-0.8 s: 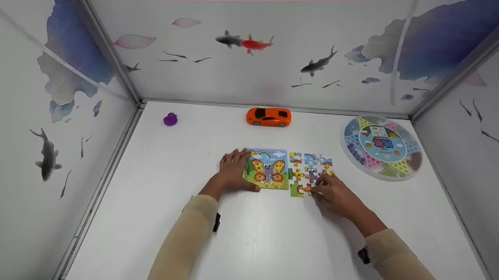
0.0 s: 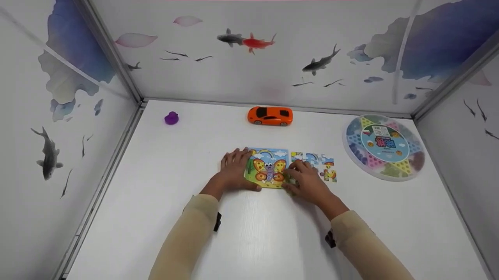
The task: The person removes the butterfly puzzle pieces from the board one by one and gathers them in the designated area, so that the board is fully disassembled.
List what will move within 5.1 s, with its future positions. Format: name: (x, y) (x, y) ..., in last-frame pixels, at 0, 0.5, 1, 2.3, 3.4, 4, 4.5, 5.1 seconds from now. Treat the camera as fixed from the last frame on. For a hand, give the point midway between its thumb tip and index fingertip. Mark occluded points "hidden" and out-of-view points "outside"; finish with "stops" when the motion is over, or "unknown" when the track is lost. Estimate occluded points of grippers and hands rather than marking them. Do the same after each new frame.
butterfly puzzle corner piece with orange wing: (279, 181) (279, 181) (279, 181) (279, 181) (293, 179) (325, 182) (334, 191) (333, 190)
right hand: (286, 180) (280, 178) (279, 177) (278, 179) (294, 182) (323, 184) (335, 194) (332, 192)

